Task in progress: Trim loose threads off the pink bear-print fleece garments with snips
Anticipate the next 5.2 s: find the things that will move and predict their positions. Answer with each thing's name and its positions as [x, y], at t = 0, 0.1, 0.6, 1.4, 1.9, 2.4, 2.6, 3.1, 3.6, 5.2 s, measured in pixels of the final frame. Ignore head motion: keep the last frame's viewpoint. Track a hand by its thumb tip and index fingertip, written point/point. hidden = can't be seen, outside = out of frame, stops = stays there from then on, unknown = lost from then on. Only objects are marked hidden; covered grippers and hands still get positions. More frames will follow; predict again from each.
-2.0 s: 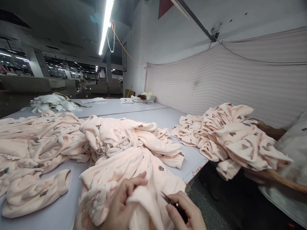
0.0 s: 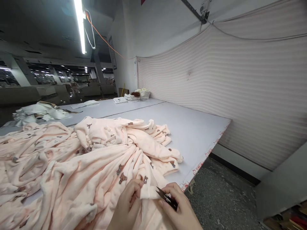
black thread snips: [167, 199] [165, 198] [163, 189] [164, 192] [164, 185] [161, 191] [163, 187] [177, 186] [179, 189] hidden
pink bear-print fleece garment: [127, 188] [128, 189] [130, 187] [131, 187] [133, 186] [133, 187] [133, 187] [138, 190] [128, 199] [136, 206]
left hand: [141, 193]/[138, 201] [141, 194]/[138, 201] [144, 194]/[139, 201] [146, 192]/[140, 199] [142, 180]/[142, 179] [144, 184]/[145, 176] [144, 186]/[145, 176] [132, 168]/[128, 172] [111, 166]/[107, 176] [109, 184]/[114, 178]
right hand: [161, 199]/[159, 198] [160, 198]/[156, 192] [160, 190]/[155, 189] [158, 192]/[154, 189] [157, 187]/[158, 187] [159, 192]/[155, 186] [160, 187]/[156, 184] [171, 183]/[172, 186] [176, 188]/[176, 192] unknown

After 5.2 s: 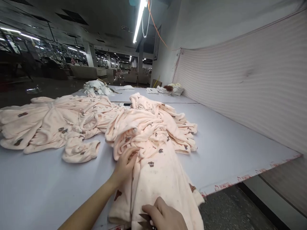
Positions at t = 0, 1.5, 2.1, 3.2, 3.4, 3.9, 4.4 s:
black thread snips: hidden [189, 209] [187, 188] [185, 192] [156, 201] [177, 167] [173, 173]
pink bear-print fleece garment: [153, 182] [160, 190] [158, 188] [161, 189] [159, 185] [156, 187] [157, 184]
left hand: [136, 154]/[140, 152] [157, 207]/[169, 190] [169, 199]/[173, 196] [166, 176]/[168, 168] [159, 168]/[163, 162] [145, 200]/[143, 191] [143, 176]/[140, 174]

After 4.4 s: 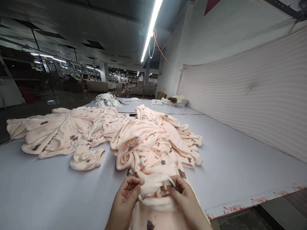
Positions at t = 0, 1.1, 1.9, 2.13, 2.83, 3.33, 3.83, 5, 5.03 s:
black thread snips: [173, 185] [188, 182] [177, 189] [180, 182] [176, 185] [174, 191] hidden [173, 189] [173, 192]
pink bear-print fleece garment: [156, 195] [165, 182] [164, 187] [163, 186] [159, 183] [159, 186] [161, 191] [156, 190] [156, 189]
left hand: [142, 184]/[140, 183] [175, 188]/[173, 185] [154, 193]/[156, 188] [162, 188]/[165, 189] [158, 179]/[163, 182] [162, 180]/[170, 182] [153, 171]/[158, 170] [149, 183]/[157, 184] [149, 183]/[158, 183]
right hand: [167, 185]/[165, 188] [180, 180]/[180, 178] [179, 196]/[174, 186] [182, 186]/[178, 183] [175, 184]/[171, 183] [176, 188]/[171, 185] unknown

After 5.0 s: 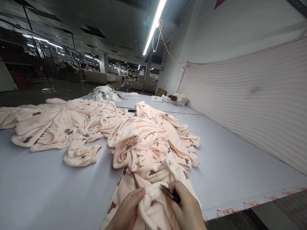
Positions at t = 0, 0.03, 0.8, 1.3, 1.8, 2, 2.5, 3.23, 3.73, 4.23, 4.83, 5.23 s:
black thread snips: [170, 194] [171, 196] [159, 208] [149, 181] [157, 180] [152, 179] [153, 170] [157, 175] [161, 173] [171, 190] [187, 217] [188, 208]
pink bear-print fleece garment: [153, 195] [153, 194] [156, 193] [146, 192] [148, 184] [146, 182] [143, 173] [148, 180] [157, 182] [165, 199] stops
left hand: [147, 187]/[155, 189] [147, 187]/[156, 188] [156, 161]/[163, 164] [117, 173]/[119, 173] [132, 185]/[134, 182] [135, 187]/[132, 177] [135, 163]/[142, 164] [140, 166]/[148, 168] [149, 163]/[157, 167] [155, 162]/[155, 157] [163, 216]/[166, 208] [162, 218]/[165, 202]
right hand: [169, 193]/[169, 193] [167, 195]/[167, 192] [155, 210]/[154, 204] [147, 185]/[145, 186] [154, 185]/[151, 180] [150, 186]/[147, 176] [149, 172]/[148, 170] [152, 172]/[149, 172] [160, 172]/[157, 171] unknown

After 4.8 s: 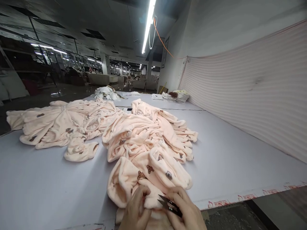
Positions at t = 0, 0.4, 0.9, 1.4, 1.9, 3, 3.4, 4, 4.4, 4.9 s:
black thread snips: [170, 205] [171, 197] [169, 184] [165, 189] [168, 182] [157, 181] [148, 186] [155, 170] [149, 176] [148, 177]
pink bear-print fleece garment: [149, 190] [149, 189] [148, 187] [147, 187] [147, 188] [146, 184] [144, 186] [143, 184] [143, 183] [145, 186]
left hand: [147, 204]/[150, 197] [146, 206]/[150, 192] [148, 184]/[154, 184] [144, 181]/[154, 180] [152, 175]/[159, 179] [133, 186]/[134, 179] [131, 192]/[132, 185] [134, 179]/[137, 177] [134, 172]/[134, 174] [138, 173]/[142, 169]
right hand: [169, 207]/[163, 199] [168, 200]/[165, 192] [168, 185]/[167, 185] [163, 188]/[159, 183] [166, 183]/[163, 181] [162, 185]/[156, 181] [148, 184]/[144, 185] [158, 176]/[155, 174] [147, 177]/[145, 175] [148, 177]/[146, 174]

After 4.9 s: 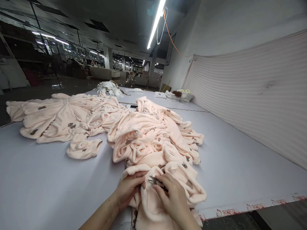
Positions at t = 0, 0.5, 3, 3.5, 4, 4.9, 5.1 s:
black thread snips: [157, 183] [161, 223] [176, 196] [177, 193] [177, 215] [179, 192] [177, 190]
pink bear-print fleece garment: [156, 194] [162, 198] [157, 195] [157, 197] [155, 205] [157, 201] [154, 198]
left hand: [148, 179]/[152, 174] [159, 169]/[160, 164] [160, 177]/[162, 180] [161, 182]/[164, 181] [147, 206]/[150, 213] [160, 174]/[162, 169] [153, 190]/[152, 185]
right hand: [158, 184]/[155, 179] [161, 228]/[158, 211] [175, 196]/[171, 190] [173, 194]/[171, 188] [170, 216]/[167, 206] [174, 192]/[168, 191] [170, 187]/[166, 188]

